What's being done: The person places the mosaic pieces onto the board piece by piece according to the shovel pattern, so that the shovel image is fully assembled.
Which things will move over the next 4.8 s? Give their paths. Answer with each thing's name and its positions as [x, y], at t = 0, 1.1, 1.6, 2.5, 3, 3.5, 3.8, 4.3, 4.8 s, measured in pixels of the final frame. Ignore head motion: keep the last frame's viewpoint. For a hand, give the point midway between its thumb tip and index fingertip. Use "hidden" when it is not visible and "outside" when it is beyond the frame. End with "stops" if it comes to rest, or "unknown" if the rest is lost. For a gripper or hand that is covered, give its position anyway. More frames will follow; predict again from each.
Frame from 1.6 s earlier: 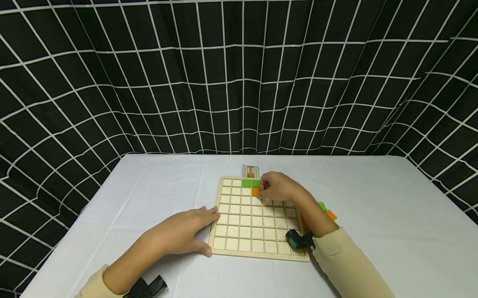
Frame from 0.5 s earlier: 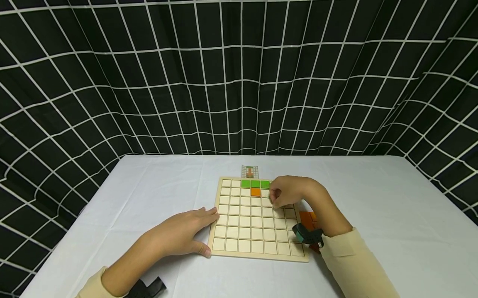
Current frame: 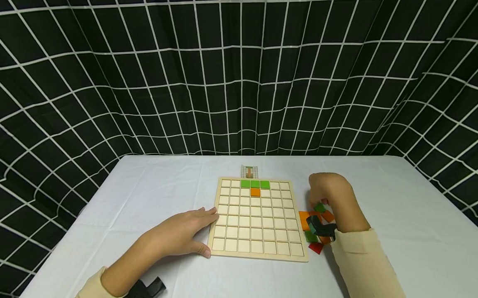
orange square tile: hidden hidden hidden [303, 198] [301, 197] [299, 194] [300, 192] [295, 189] [294, 181]
orange square tile: [329, 216] [329, 216] [326, 217] [315, 205] [312, 204] [308, 204] [307, 204] [303, 202] [301, 200]
green square tile: [320, 207] [309, 202] [309, 203] [302, 188] stops
right hand: [318, 205] [315, 208] [317, 210] [312, 204] [308, 204] [305, 199] [305, 196] [300, 193] [302, 182]

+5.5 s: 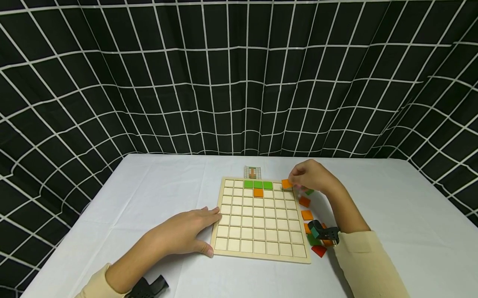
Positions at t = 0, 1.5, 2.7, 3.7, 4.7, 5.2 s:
orange square tile: [287, 184] [270, 193] [264, 195] [260, 199] stops
right hand: [295, 181] [278, 190] [273, 193] [268, 196] [267, 200] [267, 202]

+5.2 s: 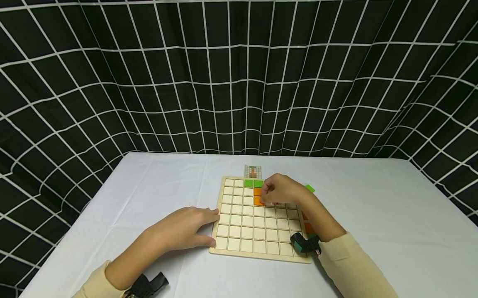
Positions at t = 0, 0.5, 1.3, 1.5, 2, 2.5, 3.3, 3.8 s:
right hand: [267, 201] [267, 203] [266, 204] [268, 205] [297, 203] [310, 205] stops

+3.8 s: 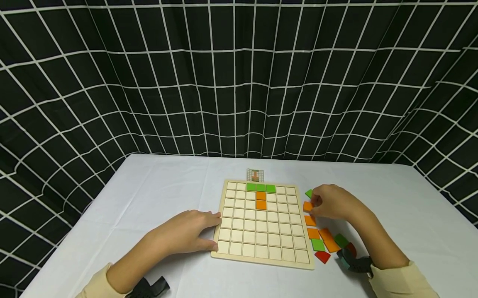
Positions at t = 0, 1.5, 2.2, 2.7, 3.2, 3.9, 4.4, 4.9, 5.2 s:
orange square tile: [308, 207] [290, 214] [281, 216] [276, 217] [268, 218] [267, 219] [263, 217] stops
right hand: [316, 211] [298, 219] [290, 220] [286, 220] [277, 222] [279, 228] [276, 226] stops

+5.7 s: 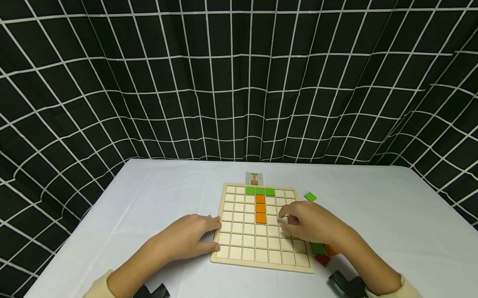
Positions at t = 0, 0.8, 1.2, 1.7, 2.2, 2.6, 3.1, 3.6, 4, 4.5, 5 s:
orange square tile: [332, 251] [332, 251] [332, 249] [333, 253] [333, 254] [330, 249] [321, 244] [313, 241] [305, 238] [296, 238] [288, 237]
right hand: [286, 226] [331, 246] [337, 253] [339, 257] [340, 258] [337, 255] [330, 248] [324, 245] [315, 243] [305, 243] [297, 242]

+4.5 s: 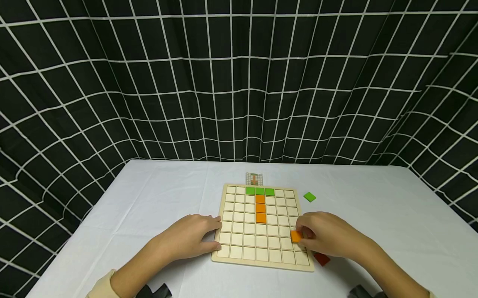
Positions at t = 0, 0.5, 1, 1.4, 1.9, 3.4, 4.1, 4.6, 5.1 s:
orange square tile: [296, 237] [288, 236] [285, 236] [281, 237] [274, 236] [260, 231] stops
right hand: [304, 242] [297, 241] [293, 241] [289, 241] [281, 241] [269, 236] [271, 238] [295, 239] [313, 228]

